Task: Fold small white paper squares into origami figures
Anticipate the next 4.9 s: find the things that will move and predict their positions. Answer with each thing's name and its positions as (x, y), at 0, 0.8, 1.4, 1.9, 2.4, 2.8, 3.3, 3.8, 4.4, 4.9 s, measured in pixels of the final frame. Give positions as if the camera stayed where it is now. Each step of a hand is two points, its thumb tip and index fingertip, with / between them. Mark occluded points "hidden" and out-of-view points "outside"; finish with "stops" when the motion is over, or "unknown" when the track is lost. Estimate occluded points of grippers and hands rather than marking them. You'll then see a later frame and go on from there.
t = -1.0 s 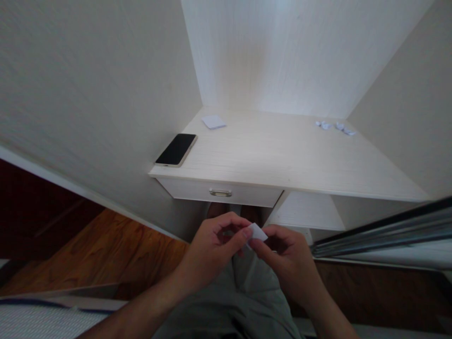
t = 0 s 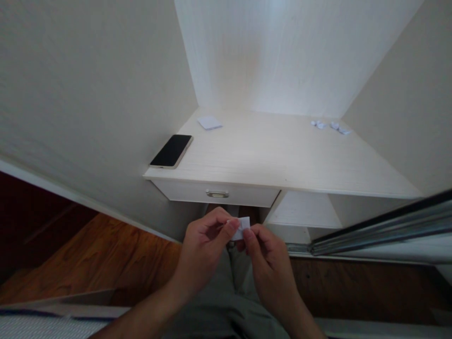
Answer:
small white folded paper: (242, 227) (241, 248) (235, 233) (247, 225) (255, 221) (248, 230) (252, 224) (245, 225) (241, 215) (242, 217)
left hand: (239, 221)/(240, 236) (239, 240)/(240, 248) (239, 223)/(234, 237) (242, 223)/(238, 236) (254, 225)/(251, 240) (246, 229)/(237, 241) (253, 229)/(249, 237) (252, 232)/(247, 242) (243, 222)/(244, 213) (243, 227)/(247, 222)
right hand: (248, 231)/(241, 247) (251, 251)/(252, 270) (242, 227)/(243, 244) (255, 224)/(252, 241) (265, 223)/(258, 240) (256, 226)/(251, 235) (259, 225)/(256, 239) (253, 226)/(250, 234) (247, 214)/(245, 220) (247, 217)/(245, 221)

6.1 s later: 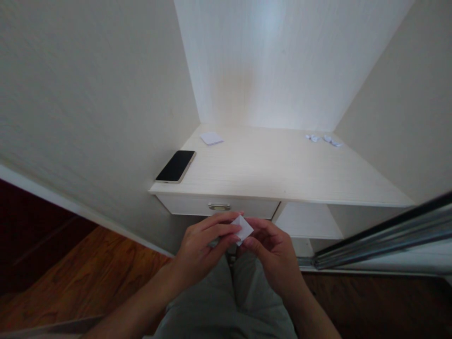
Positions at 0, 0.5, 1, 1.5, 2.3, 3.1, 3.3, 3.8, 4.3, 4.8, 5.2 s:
small white folded paper: (242, 229) (238, 231) (241, 234) (241, 236) (237, 240) (243, 240) (243, 246) (240, 241) (238, 240) stops
left hand: (235, 237)/(241, 232) (237, 246)/(245, 243) (235, 241)/(242, 243) (238, 243)/(246, 250) (233, 246)/(237, 240) (234, 243)/(235, 235) (234, 242)/(233, 234) (232, 239)/(229, 235) (237, 243)/(235, 240) stops
right hand: (244, 239)/(243, 223) (246, 243)/(241, 238) (247, 241)/(245, 241) (245, 246)/(240, 248) (240, 246)/(234, 248) (249, 251)/(243, 249) (253, 256)/(241, 256) (246, 256)/(233, 257) (243, 245)/(238, 249) (242, 237)/(239, 243) (240, 234)/(243, 237)

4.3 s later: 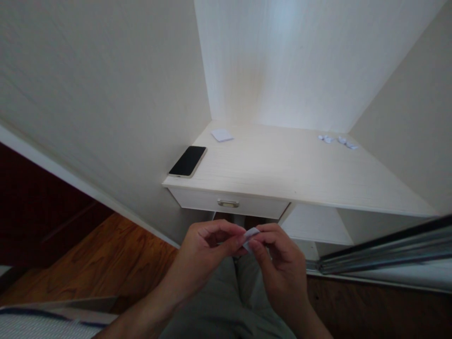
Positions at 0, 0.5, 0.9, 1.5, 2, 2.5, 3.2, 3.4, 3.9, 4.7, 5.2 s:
small white folded paper: (250, 237) (248, 237) (247, 237) (244, 239) (240, 240) (234, 242) (237, 241) (238, 240) (239, 244) (238, 256) (243, 241)
left hand: (249, 240)/(247, 237) (248, 242)/(249, 237) (247, 239)/(246, 237) (241, 241)/(242, 238) (240, 239)/(238, 233) (235, 237)/(228, 226) (237, 236)/(231, 225) (237, 236)/(232, 224) (240, 241)/(237, 239) (240, 246)/(241, 245) (244, 238)/(244, 234)
right hand: (255, 243)/(250, 246) (253, 234)/(250, 241) (252, 231)/(253, 234) (249, 238)/(248, 240) (243, 237)/(248, 236) (238, 237)/(241, 235) (241, 235)/(242, 233) (243, 235)/(244, 233) (239, 241)/(237, 237) (237, 251)/(238, 257) (244, 241)/(242, 243)

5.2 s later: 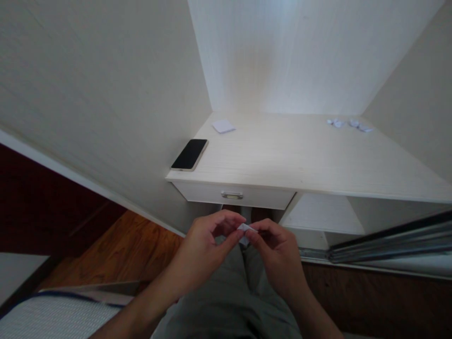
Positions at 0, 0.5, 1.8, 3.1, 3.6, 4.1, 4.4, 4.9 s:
small white folded paper: (246, 233) (247, 231) (254, 234) (265, 226) (261, 232) (268, 222) (273, 195) (277, 164)
left hand: (247, 230)/(247, 225) (253, 231)/(252, 228) (254, 227)/(249, 227) (256, 241)/(263, 232) (255, 244)/(264, 232) (257, 227)/(261, 223) (265, 198)/(268, 192) (272, 169)/(272, 166)
right hand: (248, 232)/(246, 234) (253, 229)/(251, 234) (260, 231)/(256, 237) (269, 237)/(283, 225) (268, 244)/(262, 232) (269, 233)/(269, 220) (275, 203)/(276, 193) (276, 172)/(282, 160)

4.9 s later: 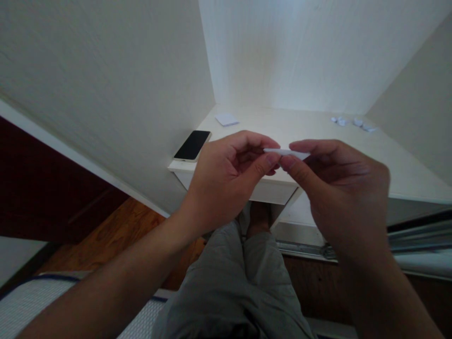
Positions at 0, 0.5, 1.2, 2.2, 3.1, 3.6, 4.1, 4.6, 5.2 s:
small white folded paper: (286, 153) (287, 149) (290, 153) (272, 162) (251, 149) (270, 207) (294, 253) outside (313, 296)
left hand: (280, 157)/(280, 154) (281, 150)/(282, 154) (280, 150)/(281, 157) (269, 150)/(270, 158) (256, 139)/(253, 149) (276, 202)/(275, 212) (296, 252)/(288, 263) outside (316, 301)/(309, 299)
right hand: (284, 161)/(291, 148) (285, 157)/(292, 145) (282, 158)/(282, 155) (278, 159)/(275, 165) (295, 182)/(291, 186) (276, 212)/(267, 223) (300, 268)/(286, 267) outside (324, 292)/(318, 272)

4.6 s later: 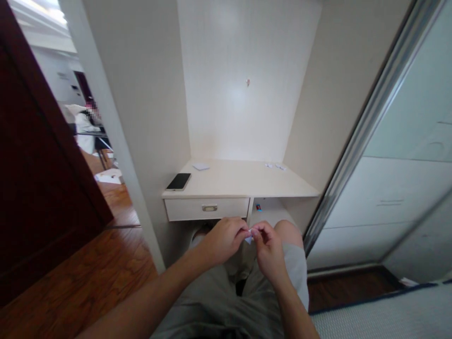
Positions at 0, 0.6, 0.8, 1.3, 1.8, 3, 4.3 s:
small white folded paper: (249, 236) (245, 210) (242, 201) (245, 191) (247, 193) (244, 189) (245, 195)
left hand: (250, 232)/(251, 239) (244, 208)/(244, 213) (241, 198)/(245, 203) (246, 194)/(246, 191) (248, 195)/(247, 192) (243, 189)/(244, 188) (244, 194)/(245, 194)
right hand: (253, 228)/(251, 232) (246, 204)/(247, 207) (244, 196)/(243, 199) (245, 192)/(246, 192) (247, 194)/(248, 192) (245, 190)/(243, 188) (248, 193)/(247, 194)

